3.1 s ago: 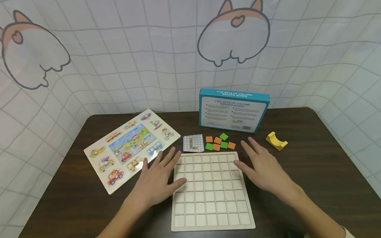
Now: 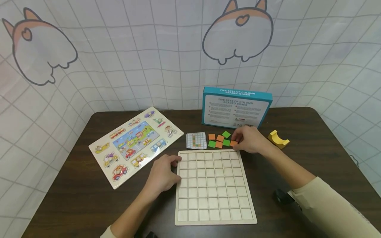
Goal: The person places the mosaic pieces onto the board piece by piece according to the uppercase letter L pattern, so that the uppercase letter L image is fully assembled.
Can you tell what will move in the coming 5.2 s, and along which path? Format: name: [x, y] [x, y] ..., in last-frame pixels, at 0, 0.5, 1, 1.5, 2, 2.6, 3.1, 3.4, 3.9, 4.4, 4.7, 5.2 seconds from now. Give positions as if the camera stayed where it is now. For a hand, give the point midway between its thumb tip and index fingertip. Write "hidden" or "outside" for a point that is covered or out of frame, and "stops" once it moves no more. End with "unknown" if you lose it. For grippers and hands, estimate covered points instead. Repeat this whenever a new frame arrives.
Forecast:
orange square mosaic tile: [234, 143] [234, 143] [233, 143] [235, 142] [233, 143] [227, 147] [220, 151] [218, 152] [211, 156] [205, 160] [203, 162] [202, 162]
right hand: [231, 144] [231, 143] [232, 143] [232, 142] [231, 144] [225, 148] [219, 152] [216, 153] [209, 158] [204, 160] stops

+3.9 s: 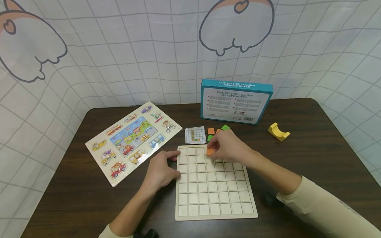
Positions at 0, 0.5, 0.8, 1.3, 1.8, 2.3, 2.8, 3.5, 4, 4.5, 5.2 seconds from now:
orange square mosaic tile: [211, 151] [204, 156] [202, 158] stops
right hand: [209, 153] [204, 156] [203, 157] [201, 157] [201, 158] [201, 158] [201, 158] [201, 158] [206, 151] [212, 145] [222, 139]

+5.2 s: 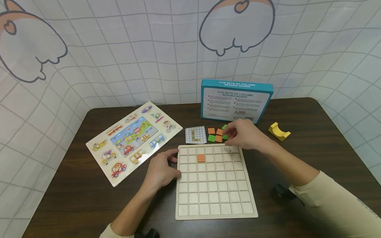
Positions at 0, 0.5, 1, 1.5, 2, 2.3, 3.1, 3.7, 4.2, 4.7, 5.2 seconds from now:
green square mosaic tile: [225, 137] [225, 137] [226, 136] [226, 136] [226, 136] [226, 137] [227, 136] [227, 137] [223, 141] [217, 148] [213, 154]
right hand: [223, 139] [227, 138] [227, 138] [226, 138] [226, 137] [226, 137] [228, 136] [228, 137] [224, 142] [219, 148] [215, 153]

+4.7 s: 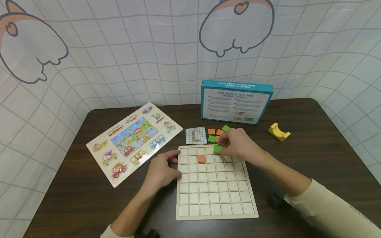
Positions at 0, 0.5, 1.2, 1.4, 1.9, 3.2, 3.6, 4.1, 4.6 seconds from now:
green square mosaic tile: [217, 149] [214, 154] [208, 161] [206, 163] [203, 166] stops
right hand: [219, 149] [215, 154] [209, 161] [208, 163] [205, 166] [203, 167] [203, 166] [206, 162] [209, 153]

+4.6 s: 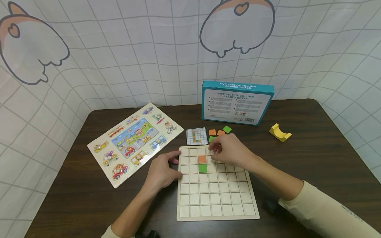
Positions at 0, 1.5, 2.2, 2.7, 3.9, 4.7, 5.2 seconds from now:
orange square mosaic tile: [213, 132] [213, 132] [212, 132] [212, 131] [214, 136] [210, 145] [208, 151]
right hand: [210, 154] [213, 131] [211, 132] [211, 132] [212, 136] [209, 145] [207, 152]

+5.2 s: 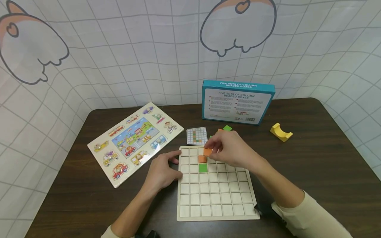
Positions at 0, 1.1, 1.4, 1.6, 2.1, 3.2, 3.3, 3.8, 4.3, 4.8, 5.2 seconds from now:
orange square mosaic tile: [208, 151] [204, 164] [204, 167] [205, 170] [204, 174] stops
right hand: [207, 152] [204, 164] [205, 166] [205, 168] [204, 174] stops

